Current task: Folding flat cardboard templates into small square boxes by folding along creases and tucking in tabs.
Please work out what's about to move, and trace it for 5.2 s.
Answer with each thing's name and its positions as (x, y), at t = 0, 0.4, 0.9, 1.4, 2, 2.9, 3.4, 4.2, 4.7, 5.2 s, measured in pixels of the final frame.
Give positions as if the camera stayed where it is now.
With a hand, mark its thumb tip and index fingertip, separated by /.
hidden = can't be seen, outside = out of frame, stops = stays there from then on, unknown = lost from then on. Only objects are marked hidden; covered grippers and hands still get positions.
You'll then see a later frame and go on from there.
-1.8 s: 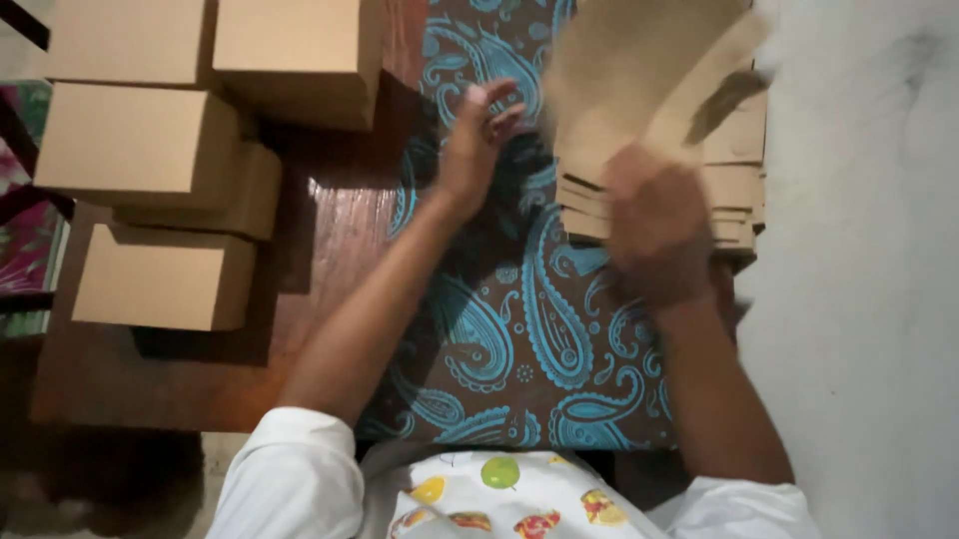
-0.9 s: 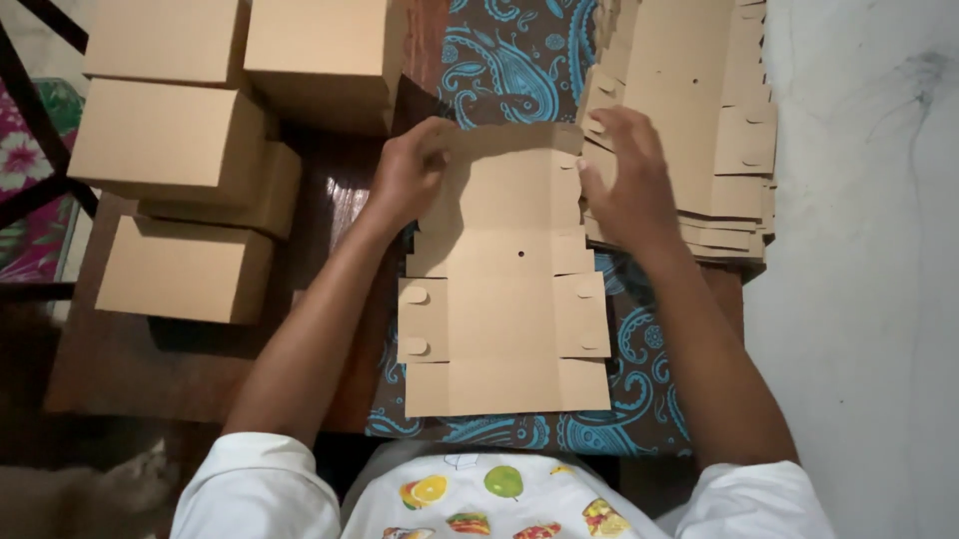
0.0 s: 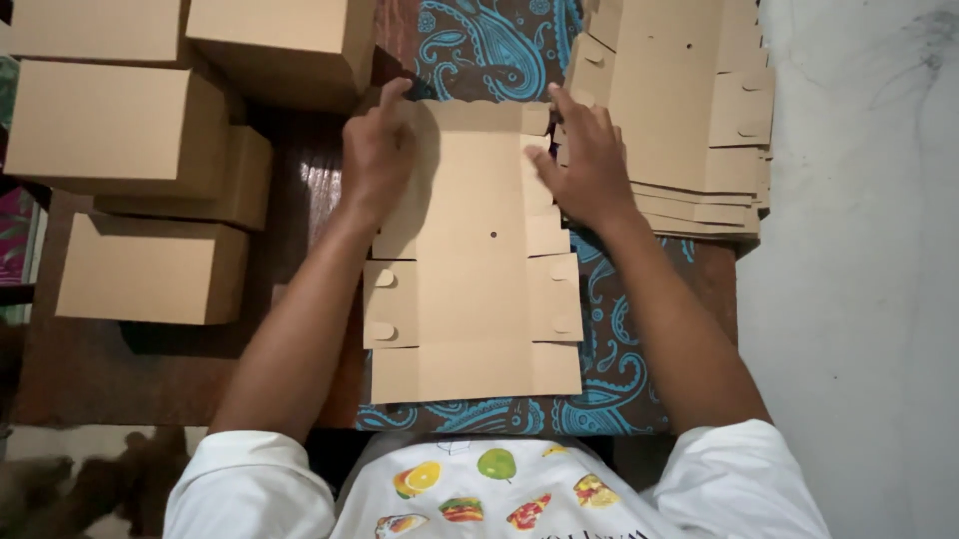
flat brown cardboard box template: (474, 252) (471, 254) (474, 257) (480, 261) (479, 231) (464, 210) (472, 214) stops
left hand: (396, 131)/(406, 82) (399, 127)/(406, 92) (408, 123)/(400, 89) (443, 153)/(439, 117) (442, 166)/(441, 128) (395, 156)/(399, 130) (422, 145)/(406, 107) (425, 164)/(436, 148) (426, 160)/(435, 155) (407, 204)/(392, 169)
right hand: (532, 149)/(552, 87) (566, 172)/(552, 139) (557, 148)/(556, 108) (521, 167)/(523, 136) (513, 161)/(521, 117) (534, 131)/(550, 97) (541, 145)/(544, 123) (521, 182)/(512, 146) (526, 179)/(520, 156) (548, 195)/(548, 154)

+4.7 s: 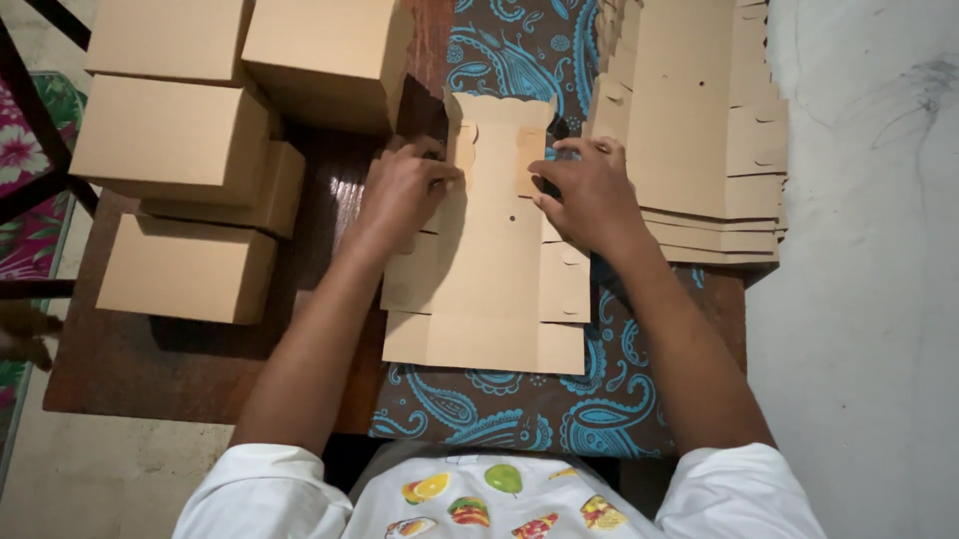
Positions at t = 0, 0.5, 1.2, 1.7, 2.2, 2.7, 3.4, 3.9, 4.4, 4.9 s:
flat brown cardboard box template: (491, 232) (493, 231) (506, 194) (504, 192) (506, 194) (502, 189) (516, 145) stops
left hand: (450, 180)/(459, 175) (430, 219)/(418, 186) (471, 181)/(459, 163) (463, 193)/(469, 192) (451, 223)/(453, 183) (438, 208)/(430, 166) (453, 170)/(449, 139) (465, 204)/(482, 192) (462, 209)/(477, 189) (434, 226)/(437, 189)
right hand: (543, 201)/(539, 179) (566, 216)/(566, 178) (547, 186)/(553, 161) (544, 198)/(543, 192) (558, 200)/(556, 176) (574, 228)/(573, 179) (564, 179)/(568, 153) (557, 205)/(544, 167) (552, 220)/(539, 174) (597, 239)/(598, 208)

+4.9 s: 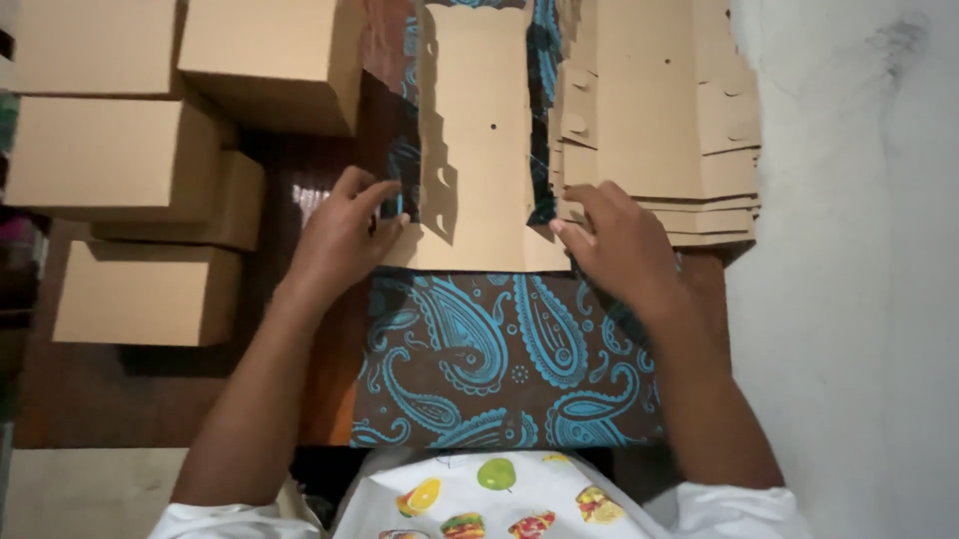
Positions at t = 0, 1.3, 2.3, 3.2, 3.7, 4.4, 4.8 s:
left hand: (400, 230)/(400, 192) (449, 271)/(453, 257) (412, 214)/(425, 193) (470, 84)/(475, 17) (471, 77)/(441, 46) (469, 79)/(463, 50) (472, 99)/(453, 54)
right hand: (567, 231)/(566, 199) (511, 284)/(495, 255) (498, 243)/(501, 214) (491, 118)/(480, 52) (465, 70)/(491, 23) (486, 91)/(494, 55) (488, 77)/(491, 61)

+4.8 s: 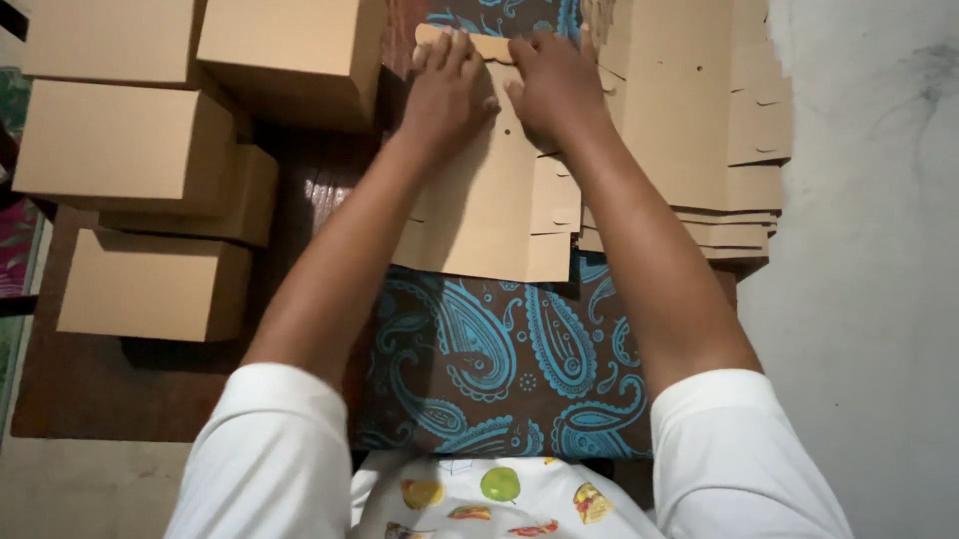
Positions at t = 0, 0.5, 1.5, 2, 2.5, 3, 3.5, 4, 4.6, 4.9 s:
flat brown cardboard box template: (490, 150) (487, 147) (477, 181) (482, 174) (488, 171) (488, 185) (482, 192) (481, 196) (476, 188) (474, 178)
left hand: (491, 99)/(474, 53) (526, 208)/(511, 136) (519, 217)/(510, 166) (498, 203)/(490, 210) (535, 238)/(520, 234) (473, 189)/(474, 140) (481, 198)/(468, 165) (480, 193)/(449, 131) (478, 251)/(467, 248) (481, 274)/(500, 225)
right hand: (510, 78)/(514, 62) (537, 27)/(530, 37) (539, 166)/(510, 123) (510, 170)/(503, 166) (522, 165)/(507, 153) (498, 223)/(497, 200) (490, 182)/(490, 137) (499, 172)/(536, 125) (520, 168)/(501, 115) (540, 129)/(520, 105)

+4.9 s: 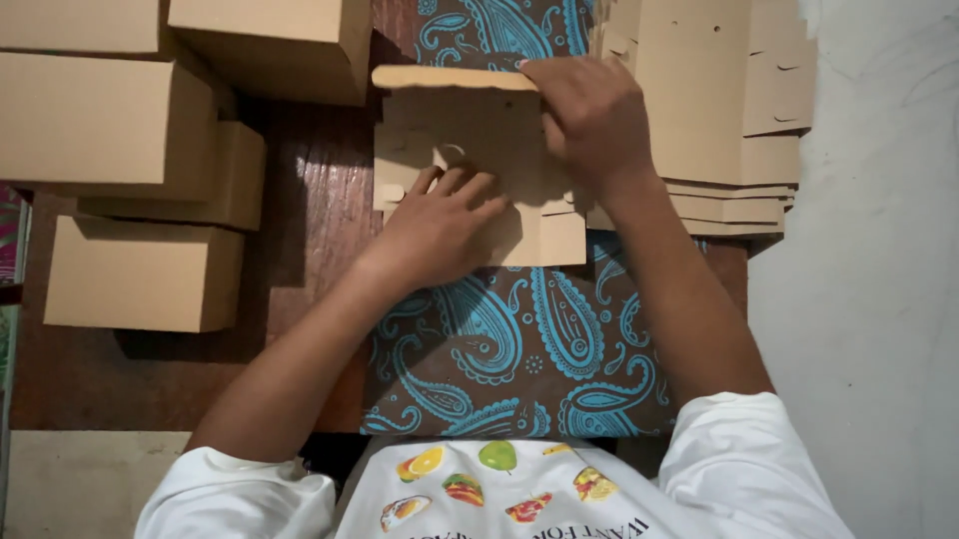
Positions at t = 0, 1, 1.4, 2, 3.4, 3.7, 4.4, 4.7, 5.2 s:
flat brown cardboard box template: (477, 153) (474, 183) (481, 206) (478, 210) (485, 135) (480, 127) stops
left hand: (485, 254)/(504, 202) (482, 365)/(497, 378) (482, 210)/(489, 166) (480, 173)/(471, 126) (433, 147)/(370, 73) (452, 167)/(437, 141) (455, 170)/(445, 165) (450, 167)/(442, 163) (453, 157)/(436, 175)
right hand: (547, 98)/(526, 71) (521, 264)/(515, 250) (499, 229)/(502, 220) (510, 279)/(477, 152) (492, 285)/(473, 247) (488, 252)/(480, 232) (476, 184)/(474, 151) (478, 169)/(482, 157) (508, 217)/(508, 197)

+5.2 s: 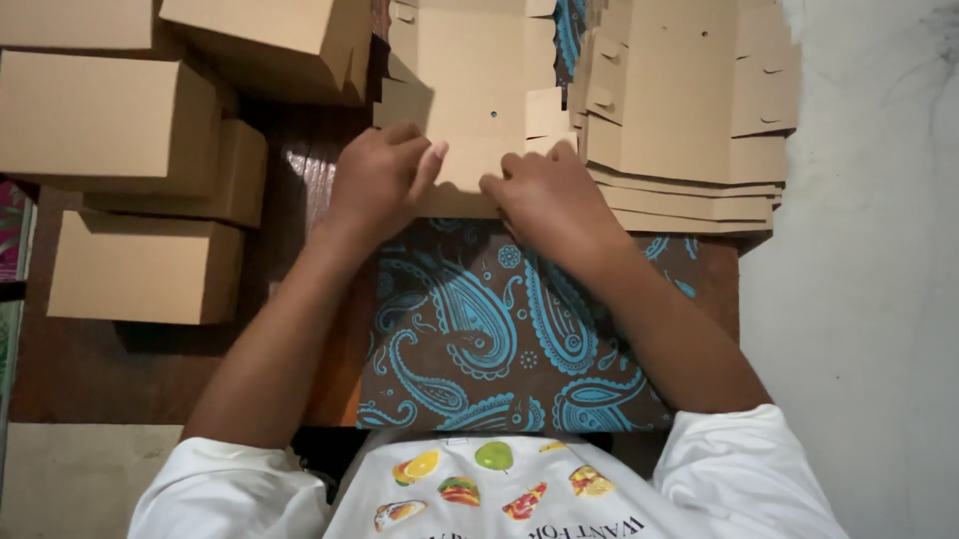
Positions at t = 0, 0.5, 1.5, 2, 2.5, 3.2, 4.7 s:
flat brown cardboard box template: (474, 117) (475, 147) (482, 180) stops
left hand: (445, 152)/(429, 171) (457, 200)/(460, 182) (509, 126)/(495, 69) (516, 125)/(527, 62) (535, 111)/(537, 58) (501, 124)/(534, 63) (515, 129)/(540, 61)
right hand: (500, 211)/(501, 192) (514, 289)/(481, 270) (550, 26)/(542, 25) (540, 81)/(537, 53) (556, 79)/(548, 61) (557, 61)/(550, 37) (537, 56)/(550, 47)

